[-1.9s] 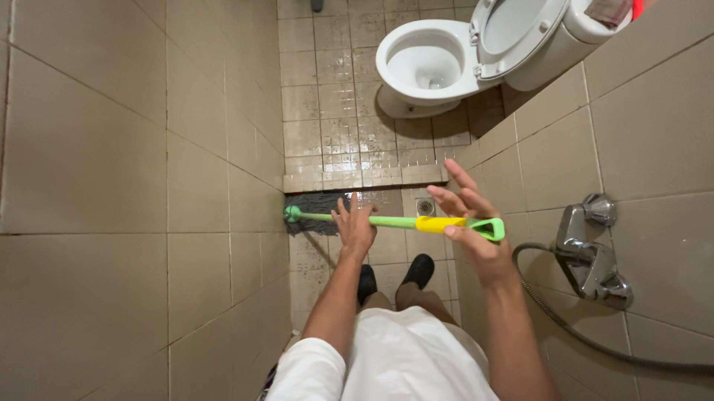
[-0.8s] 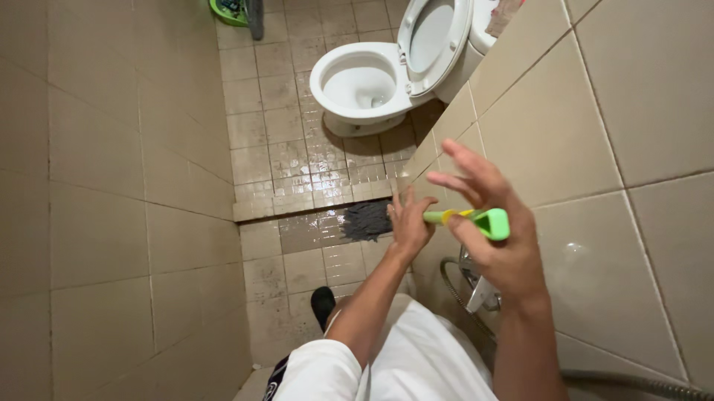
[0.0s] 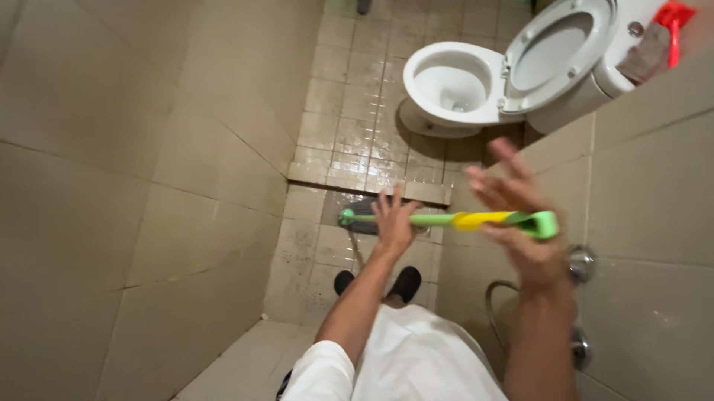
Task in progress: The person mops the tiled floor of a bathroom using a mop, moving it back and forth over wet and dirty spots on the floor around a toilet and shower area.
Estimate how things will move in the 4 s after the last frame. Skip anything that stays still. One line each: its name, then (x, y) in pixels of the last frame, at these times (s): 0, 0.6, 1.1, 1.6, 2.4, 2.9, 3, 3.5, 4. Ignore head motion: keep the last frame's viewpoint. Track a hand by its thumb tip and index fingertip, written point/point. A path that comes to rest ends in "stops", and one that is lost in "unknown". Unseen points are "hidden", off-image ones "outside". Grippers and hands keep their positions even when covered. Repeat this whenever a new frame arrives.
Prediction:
string mop with green and yellow handle: (418, 221) (314, 217) (302, 256) (329, 220) (365, 162) (345, 207) (336, 218) (309, 278) (317, 296)
left hand: (420, 228)/(422, 206) (322, 215)/(321, 197) (314, 261)/(298, 236) (331, 228)/(308, 191) (364, 173)/(352, 135) (348, 208)/(330, 175) (337, 217)/(325, 187) (311, 277)/(300, 244) (327, 278)/(308, 260)
right hand: (488, 232)/(506, 180) (329, 210)/(309, 144) (334, 211)/(305, 145) (385, 170)/(371, 95) (421, 136)/(402, 56) (399, 171)/(387, 110) (390, 186)/(380, 130) (343, 248)/(325, 211) (327, 269)/(274, 244)

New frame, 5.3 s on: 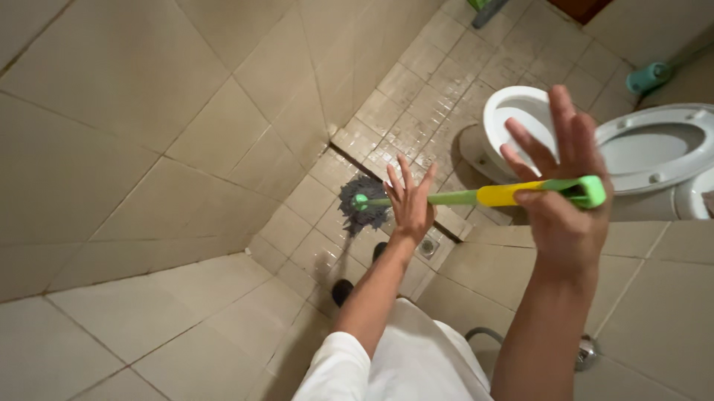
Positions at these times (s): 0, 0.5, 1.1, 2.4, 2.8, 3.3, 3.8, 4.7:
string mop with green and yellow handle: (437, 198) (383, 185) (413, 162) (506, 231) (509, 202) (524, 194) (592, 125) outside
left hand: (420, 201)/(433, 164) (371, 189)/(369, 158) (398, 171)/(404, 146) (479, 238)/(508, 221) (485, 213)/(509, 194) (475, 208)/(488, 193) (530, 149)/(561, 121) (538, 27)/(567, 5)
right hand: (526, 203)/(574, 128) (459, 174)/(495, 82) (481, 154)/(513, 68) (552, 226)/(599, 201) (514, 207)/(533, 189) (596, 180)/(629, 161) (603, 118)/(658, 88) outside

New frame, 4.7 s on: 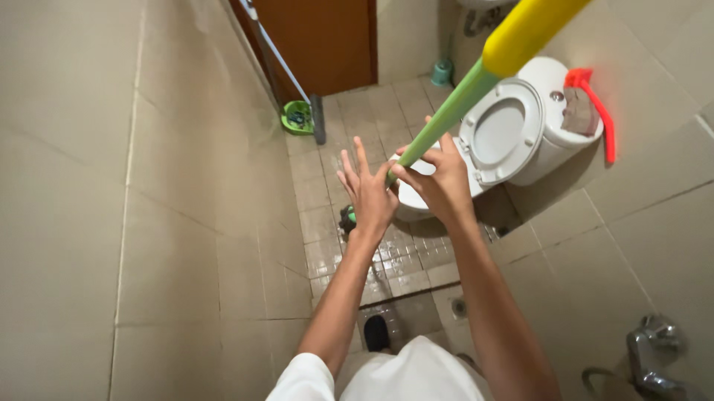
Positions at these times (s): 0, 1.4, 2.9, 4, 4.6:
string mop with green and yellow handle: (411, 156) (405, 232) (417, 252) (440, 267) (460, 288)
left hand: (392, 184)/(394, 162) (421, 234)/(420, 218) (432, 254)/(434, 233) (449, 272)/(450, 251) (469, 292)/(471, 273)
right hand: (393, 171)/(401, 153) (409, 238)/(416, 200) (449, 276)/(446, 250) (477, 280)/(458, 248) (506, 325)/(492, 299)

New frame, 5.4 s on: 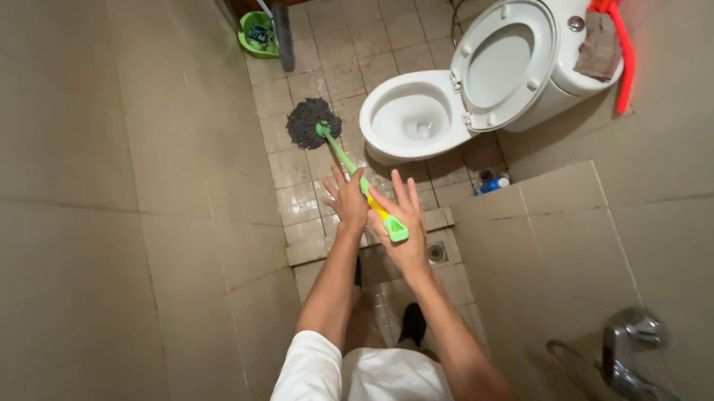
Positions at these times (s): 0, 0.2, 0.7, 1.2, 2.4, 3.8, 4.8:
string mop with green and yellow handle: (350, 167) (334, 147) (313, 124) (318, 171) (337, 290) (280, 149) (329, 297)
left hand: (367, 188)/(361, 167) (356, 168)/(353, 153) (333, 166)/(328, 139) (349, 186)/(339, 174) (359, 269)/(356, 248) (313, 181)/(304, 159) (356, 293)/(355, 275)
right hand: (370, 216)/(372, 189) (345, 191)/(347, 166) (317, 166)/(328, 148) (329, 225)/(337, 199) (350, 346)/(344, 320) (284, 202)/(293, 179) (349, 362)/(349, 336)

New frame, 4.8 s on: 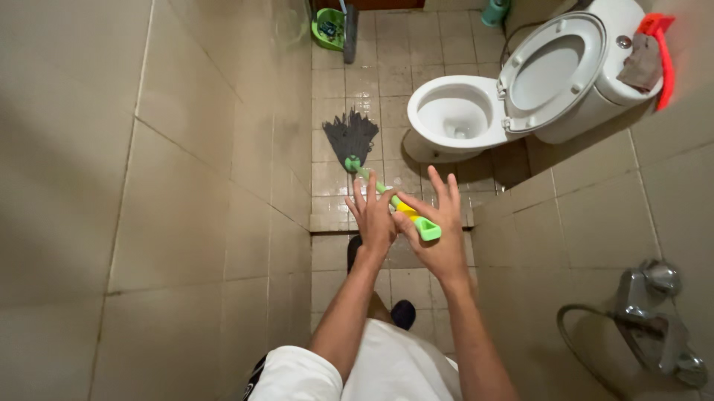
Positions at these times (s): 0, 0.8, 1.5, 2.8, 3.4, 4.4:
string mop with green and yellow handle: (379, 187) (390, 182) (375, 116) (360, 95) (370, 182) (349, 165)
left hand: (394, 209)/(397, 193) (405, 201)/(407, 193) (388, 150)/(387, 140) (377, 119)/(375, 115) (387, 200)/(388, 189) (369, 192)/(370, 179)
right hand: (397, 219)/(402, 196) (402, 232)/(404, 210) (383, 155)/(385, 141) (364, 112)/(381, 92) (385, 221)/(396, 198) (359, 207)/(363, 187)

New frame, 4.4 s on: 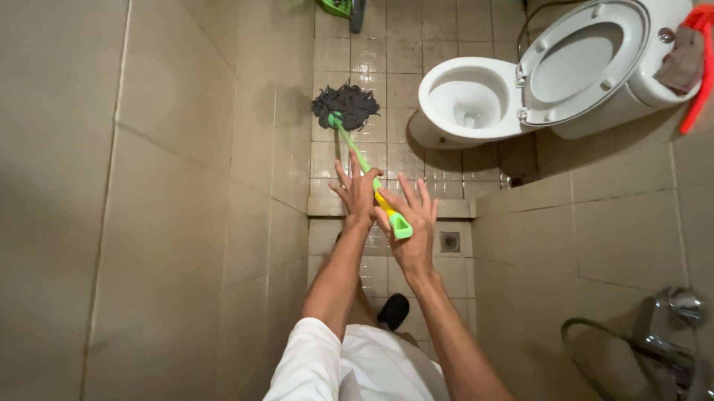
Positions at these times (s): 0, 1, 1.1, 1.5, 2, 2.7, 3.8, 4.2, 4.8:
string mop with green and yellow handle: (361, 162) (334, 65) (334, 65) (335, 96) (348, 172) (372, 233) (366, 159) (359, 105) (360, 50)
left hand: (379, 188)/(381, 174) (343, 102)/(348, 92) (346, 105)/(348, 92) (355, 126)/(352, 116) (370, 189)/(366, 177) (396, 231)/(394, 221) (374, 187)/(379, 178) (371, 139)/(370, 129) (370, 89)/(369, 77)
right hand: (374, 214)/(379, 192) (329, 105)/(339, 92) (326, 108)/(340, 93) (329, 144)/(344, 126) (346, 231)/(355, 209) (390, 271)/(392, 251) (373, 224)/(373, 210) (356, 160)/(363, 140) (358, 95)/(368, 76)

